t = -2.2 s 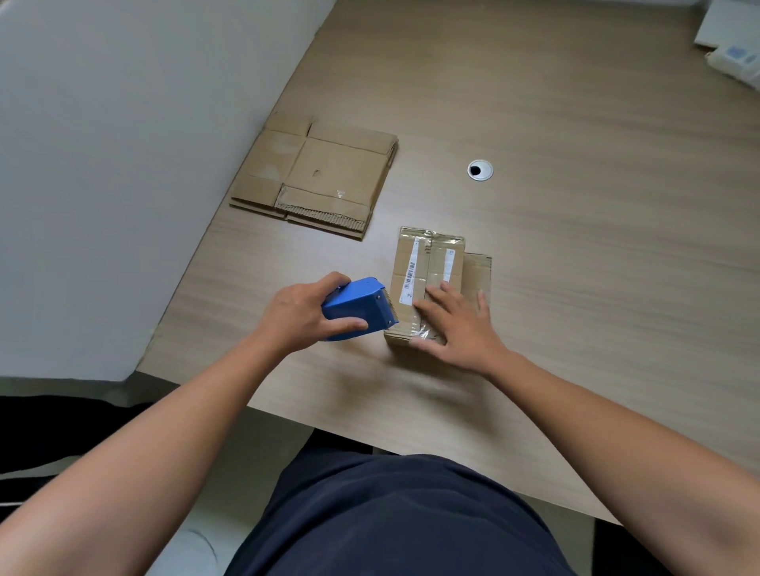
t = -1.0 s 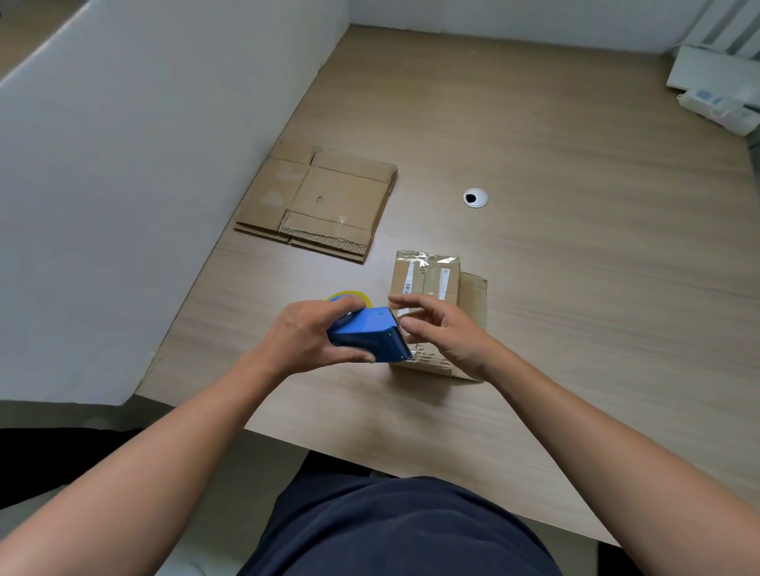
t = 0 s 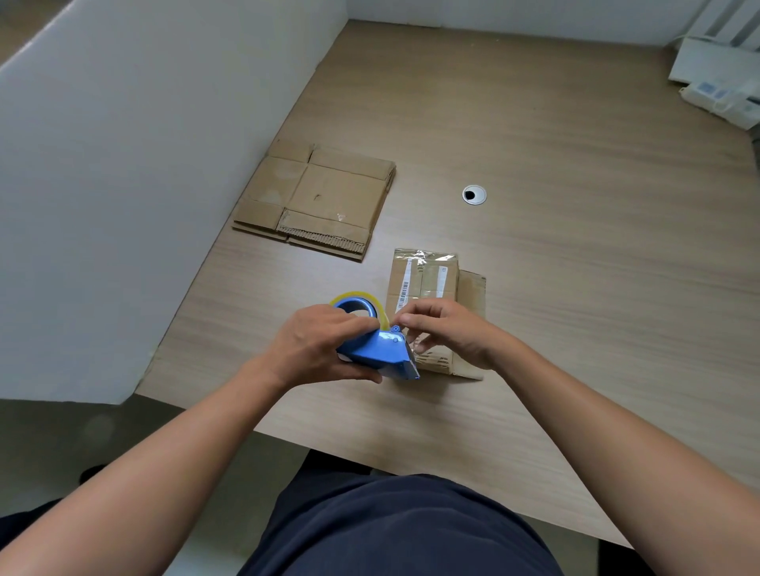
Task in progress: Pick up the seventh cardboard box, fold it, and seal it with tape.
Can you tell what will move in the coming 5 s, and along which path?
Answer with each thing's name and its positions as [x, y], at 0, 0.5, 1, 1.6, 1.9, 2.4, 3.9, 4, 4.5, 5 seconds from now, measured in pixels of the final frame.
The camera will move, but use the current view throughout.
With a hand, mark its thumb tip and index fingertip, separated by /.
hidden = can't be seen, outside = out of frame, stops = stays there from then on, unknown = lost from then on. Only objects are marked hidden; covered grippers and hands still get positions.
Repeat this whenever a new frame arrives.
blue tape dispenser: [369, 338] [369, 341] [368, 341] [373, 355] [369, 351] [358, 339] [371, 327] [373, 329] [374, 349] [374, 346]
left hand: [380, 374]/[372, 326] [378, 373]/[370, 329] [378, 370]/[374, 329] [382, 383]/[385, 343] [381, 378]/[377, 340] [371, 360]/[360, 331] [387, 357]/[373, 314] [389, 360]/[374, 309] [386, 375]/[393, 327] [384, 375]/[388, 322]
right hand: [402, 319]/[395, 328] [403, 337]/[396, 336] [404, 336]/[391, 339] [398, 352]/[396, 353] [392, 344]/[397, 352] [393, 338]/[377, 330] [415, 323]/[411, 320] [412, 325]/[410, 323] [417, 351]/[417, 350] [415, 343]/[418, 344]

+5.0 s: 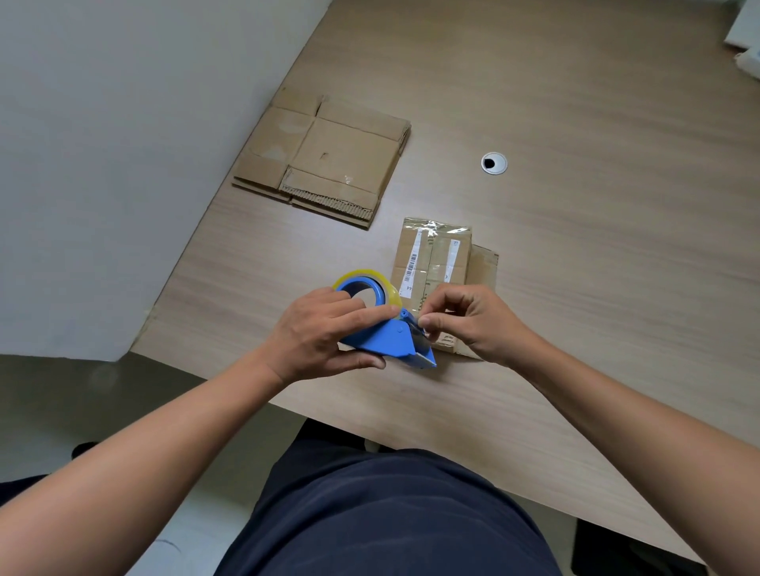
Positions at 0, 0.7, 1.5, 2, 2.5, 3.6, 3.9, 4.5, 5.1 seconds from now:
blue tape dispenser: [378, 322] [374, 313] [356, 336] [283, 352] [242, 349] [322, 328] [330, 335] [325, 338] [319, 349]
left hand: [386, 353]/[394, 298] [378, 330]/[379, 281] [359, 359]/[361, 305] [279, 373]/[293, 317] [231, 366]/[247, 314] [327, 365]/[344, 307] [334, 373]/[354, 320] [327, 370]/[342, 315] [325, 386]/[344, 335]
right hand: [421, 321]/[424, 322] [416, 300]/[420, 289] [395, 330]/[384, 320] [342, 339]/[331, 344] [345, 338]/[332, 355] [357, 322]/[359, 330] [358, 343]/[357, 353] [342, 334]/[341, 341] [348, 349]/[347, 352]

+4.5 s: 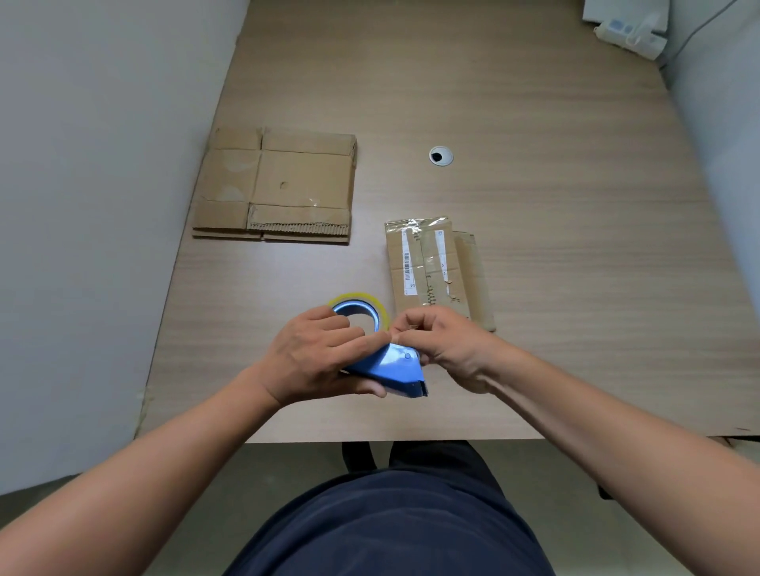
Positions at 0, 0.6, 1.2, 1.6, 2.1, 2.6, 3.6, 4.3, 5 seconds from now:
blue tape dispenser: [375, 349] [375, 360] [379, 354] [380, 355] [381, 352] [388, 353] [367, 304] [380, 331] [377, 314]
left hand: [387, 378]/[385, 322] [391, 394]/[396, 339] [394, 386]/[393, 334] [395, 388]/[396, 335] [397, 384]/[393, 328] [407, 392]/[405, 330] [384, 331]/[368, 281] [400, 347]/[373, 307] [401, 347]/[378, 296]
right hand: [388, 341]/[394, 345] [396, 353]/[401, 355] [393, 340]/[400, 348] [398, 345]/[405, 349] [402, 348]/[411, 355] [425, 358]/[420, 364] [421, 293]/[411, 295] [424, 319]/[423, 326] [416, 308]/[424, 322]

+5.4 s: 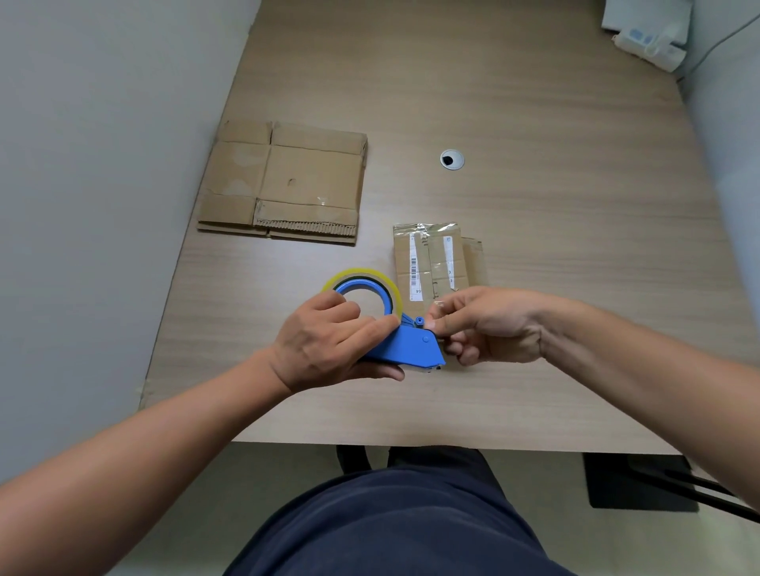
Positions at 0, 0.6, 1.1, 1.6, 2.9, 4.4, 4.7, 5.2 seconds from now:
blue tape dispenser: [382, 325] [387, 323] [385, 322] [377, 317] [382, 316] [368, 304] [369, 312] [369, 356]
left hand: [402, 358]/[386, 305] [409, 349]/[396, 299] [409, 351]/[394, 301] [398, 351]/[383, 296] [401, 345]/[387, 292] [374, 320]/[354, 271] [370, 326]/[354, 280] [374, 360]/[365, 314]
right hand: [426, 334]/[433, 330] [430, 319]/[435, 320] [426, 318]/[430, 325] [426, 304]/[439, 329] [427, 313]/[439, 319] [457, 284]/[429, 278] [424, 301]/[415, 272] [428, 328]/[437, 339]

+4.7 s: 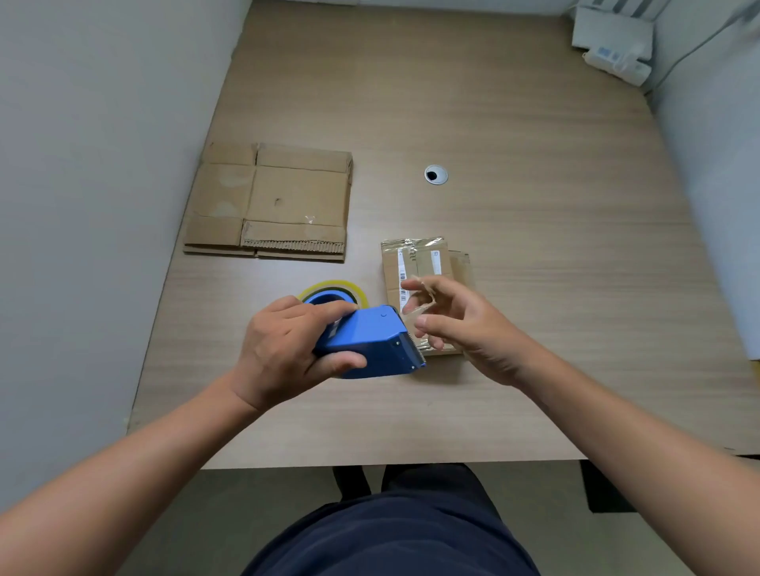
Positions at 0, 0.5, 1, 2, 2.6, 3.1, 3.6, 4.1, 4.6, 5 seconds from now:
blue tape dispenser: [360, 334] [362, 376] [337, 375] [357, 361] [349, 349] [353, 348] [351, 345] [341, 340] [338, 335] [277, 299]
left hand: [361, 348]/[344, 302] [367, 383]/[356, 335] [358, 378]/[345, 340] [383, 355]/[362, 336] [374, 342]/[353, 327] [378, 339]/[357, 325] [377, 339]/[357, 321] [369, 335]/[348, 314] [370, 327]/[342, 311] [299, 294]/[261, 281]
right hand: [415, 320]/[404, 291] [419, 346]/[429, 357] [462, 352]/[485, 369] [468, 341]/[481, 358] [494, 333]/[511, 354] [418, 328]/[433, 319] [414, 318]/[433, 308] [412, 319]/[432, 302] [401, 330]/[432, 297] [398, 326]/[430, 300]

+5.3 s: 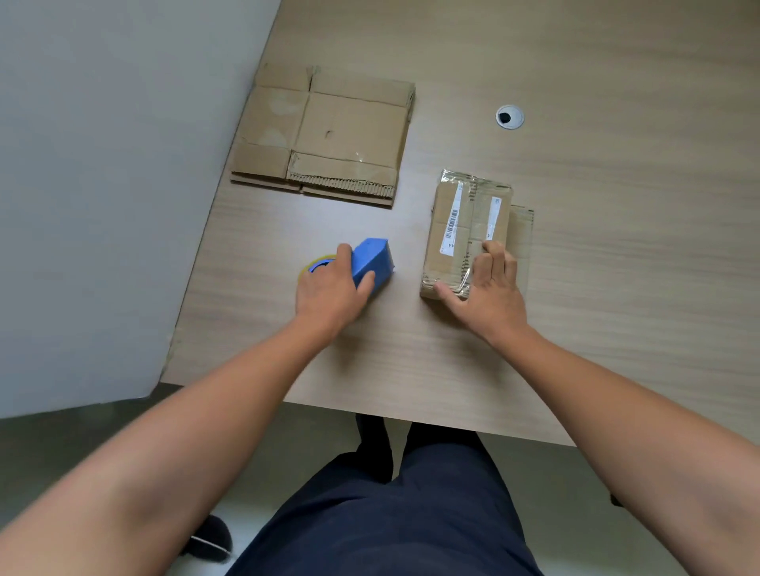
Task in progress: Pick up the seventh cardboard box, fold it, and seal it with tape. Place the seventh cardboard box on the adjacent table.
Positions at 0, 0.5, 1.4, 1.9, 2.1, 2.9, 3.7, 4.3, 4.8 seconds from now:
small cardboard box with white labels: [470, 236] [461, 248] [468, 242] [522, 261] [603, 298] outside outside outside outside
left hand: [369, 270]/[347, 263] [410, 281]/[395, 255] [496, 280]/[440, 232] [521, 301]/[479, 236] [582, 331]/[553, 259] outside outside outside outside
right hand: [439, 283]/[477, 267] [454, 289]/[471, 283] [535, 289]/[517, 289] [589, 330]/[570, 350] [636, 373]/[611, 396] outside outside outside outside

